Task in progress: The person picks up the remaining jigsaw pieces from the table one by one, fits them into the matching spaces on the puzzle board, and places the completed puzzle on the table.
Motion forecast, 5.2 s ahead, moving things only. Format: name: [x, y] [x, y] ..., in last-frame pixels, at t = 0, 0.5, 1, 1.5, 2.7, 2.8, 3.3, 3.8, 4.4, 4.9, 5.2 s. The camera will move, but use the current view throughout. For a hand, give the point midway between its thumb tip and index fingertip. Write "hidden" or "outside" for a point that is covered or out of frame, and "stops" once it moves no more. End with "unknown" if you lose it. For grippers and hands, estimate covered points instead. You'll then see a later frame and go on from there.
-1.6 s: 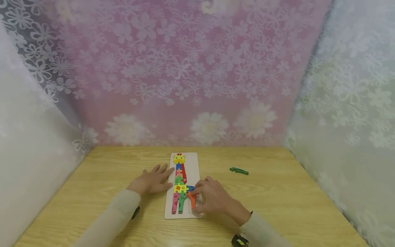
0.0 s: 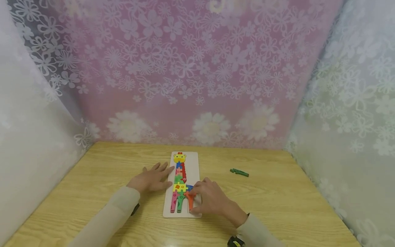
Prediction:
dark green leg-shaped puzzle piece: [239, 172] [239, 172] [239, 172] [239, 172] [236, 174] [234, 174] [232, 177] [230, 177] [218, 174] [205, 185] [199, 193]
right hand: [193, 203] [193, 203] [191, 203] [204, 188] [240, 175] [238, 176] [234, 180] [232, 179] [221, 176] [207, 190] [202, 197]

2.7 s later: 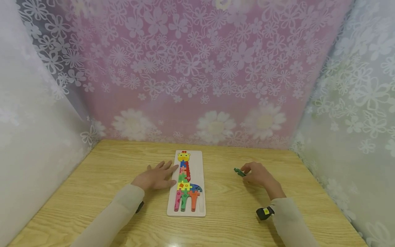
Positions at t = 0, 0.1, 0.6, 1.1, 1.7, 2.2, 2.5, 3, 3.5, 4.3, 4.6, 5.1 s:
dark green leg-shaped puzzle piece: [241, 174] [239, 174] [237, 177] [235, 176] [223, 174] [209, 185] [204, 193] [202, 198] stops
right hand: [245, 175] [243, 176] [239, 179] [237, 179] [225, 176] [212, 189] [206, 196] [204, 200] [203, 202] stops

